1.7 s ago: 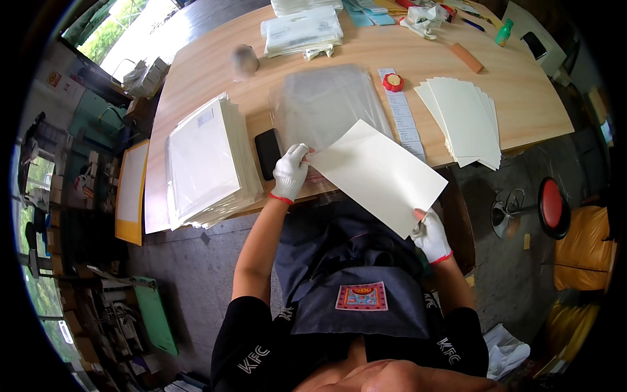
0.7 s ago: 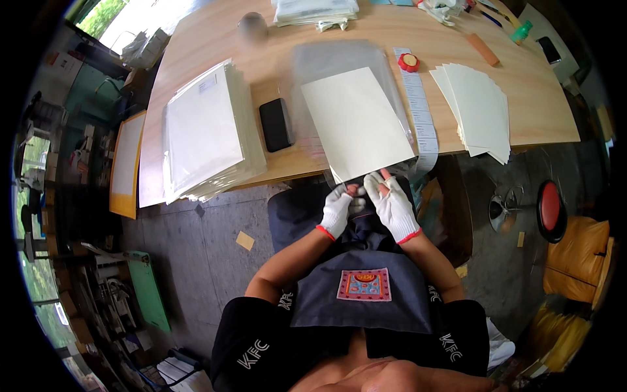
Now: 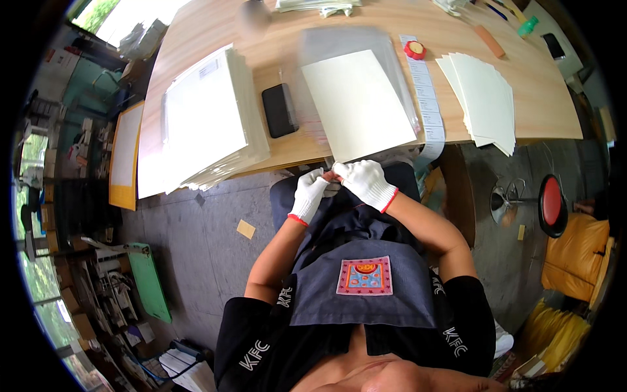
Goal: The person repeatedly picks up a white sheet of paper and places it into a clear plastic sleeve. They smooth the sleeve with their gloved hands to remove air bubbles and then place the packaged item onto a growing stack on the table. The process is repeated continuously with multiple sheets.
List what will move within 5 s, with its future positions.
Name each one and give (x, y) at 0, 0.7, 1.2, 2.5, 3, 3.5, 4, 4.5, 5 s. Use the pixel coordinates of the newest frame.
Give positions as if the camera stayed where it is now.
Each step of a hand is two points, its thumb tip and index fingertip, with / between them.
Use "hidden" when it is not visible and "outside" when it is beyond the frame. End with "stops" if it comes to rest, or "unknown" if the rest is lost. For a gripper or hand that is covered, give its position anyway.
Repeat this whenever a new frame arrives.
white paper sheet: (357, 105) (356, 108) (352, 109) (348, 126) (346, 126) (337, 122) (344, 121) (340, 116) (340, 116)
clear plastic sleeve: (350, 106) (350, 108) (346, 107) (342, 120) (340, 120) (331, 118) (337, 116) (334, 111) (334, 111)
left hand: (329, 171)/(334, 176) (322, 175)/(326, 181) (310, 170)/(314, 175) (310, 188)/(302, 188) (309, 185)/(301, 185) (308, 177)/(304, 181) (310, 170)/(310, 172) (376, 176)/(379, 175) (423, 155)/(425, 156)
right hand: (338, 176)/(344, 172) (380, 176)/(375, 171) (427, 157)/(425, 159) (397, 178)/(401, 174) (389, 170)/(394, 169) (389, 154)/(395, 158) (412, 153)/(408, 157) (434, 162)/(438, 158) (449, 154)/(456, 154)

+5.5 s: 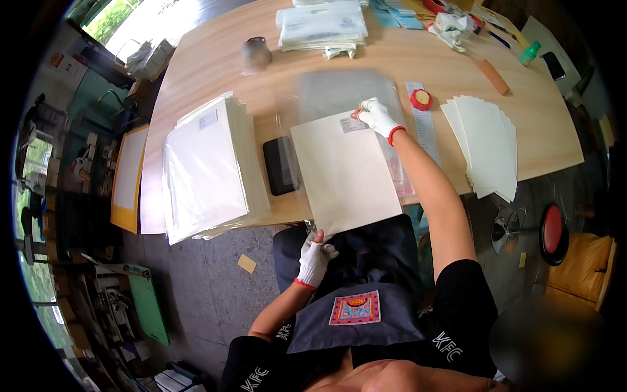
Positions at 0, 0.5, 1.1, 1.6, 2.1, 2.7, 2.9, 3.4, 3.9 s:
white paper sheet: (345, 171) (336, 172) (207, 167) stops
clear plastic sleeve: (338, 167) (329, 168) (203, 165) stops
white paper sheet: (489, 145) (489, 145) (489, 145) (489, 145) (492, 141) (421, 221) (386, 236) (385, 200) (370, 200)
clear plastic sleeve: (355, 122) (355, 122) (355, 122) (355, 122) (355, 122) (348, 137) (350, 136) (342, 144) (337, 157)
small printed label: (352, 124) (346, 130) (212, 117) (215, 112) stops
left hand: (321, 230)/(326, 233) (317, 223)/(318, 224) (185, 226)/(171, 220) (256, 256)/(243, 245) (322, 206)/(327, 191) (321, 181)/(323, 170) (315, 179)/(322, 167) (300, 182)/(308, 173) (326, 194)/(326, 188)
right hand: (355, 118)/(357, 117) (391, 207)/(400, 216) (258, 188)/(263, 196) (480, 188)/(475, 187) (506, 172)/(503, 171) (475, 233)/(462, 220) (441, 238)/(427, 231) (425, 233)/(418, 225) (415, 233)/(406, 224)

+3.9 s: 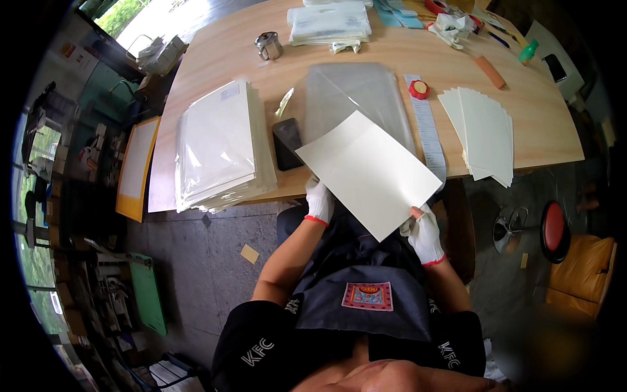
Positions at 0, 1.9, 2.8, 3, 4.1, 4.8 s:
white paper sheet: (370, 172) (346, 146) (333, 151) stops
clear plastic sleeve: (341, 139) (343, 148) (330, 148) stops
small printed label: hidden hidden (430, 182) (428, 189) (432, 144) (347, 116)
left hand: (330, 171)/(330, 167) (310, 212)/(309, 204) (308, 209)/(313, 205) (385, 199)/(390, 199) (422, 191)/(426, 189) (307, 206)/(313, 210)
right hand: (413, 208)/(405, 200) (431, 232)/(438, 226) (441, 179)/(444, 180) (438, 188)/(444, 187) (435, 150)/(439, 144) (349, 108)/(355, 99)

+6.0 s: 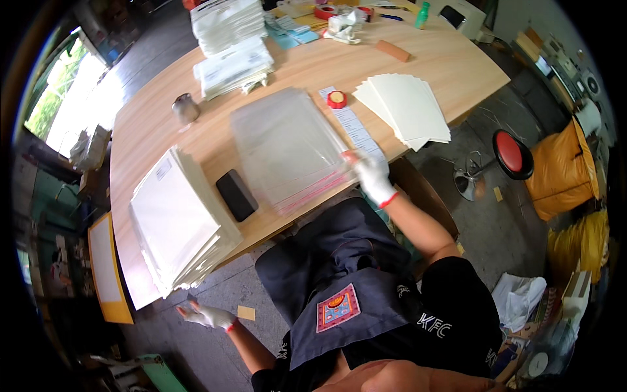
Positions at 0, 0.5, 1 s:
left hand: (191, 302)/(178, 305) (276, 257)/(270, 247) (295, 189)/(290, 174)
right hand: (350, 160)/(344, 159) (409, 137)/(404, 142) (437, 118)/(436, 118)

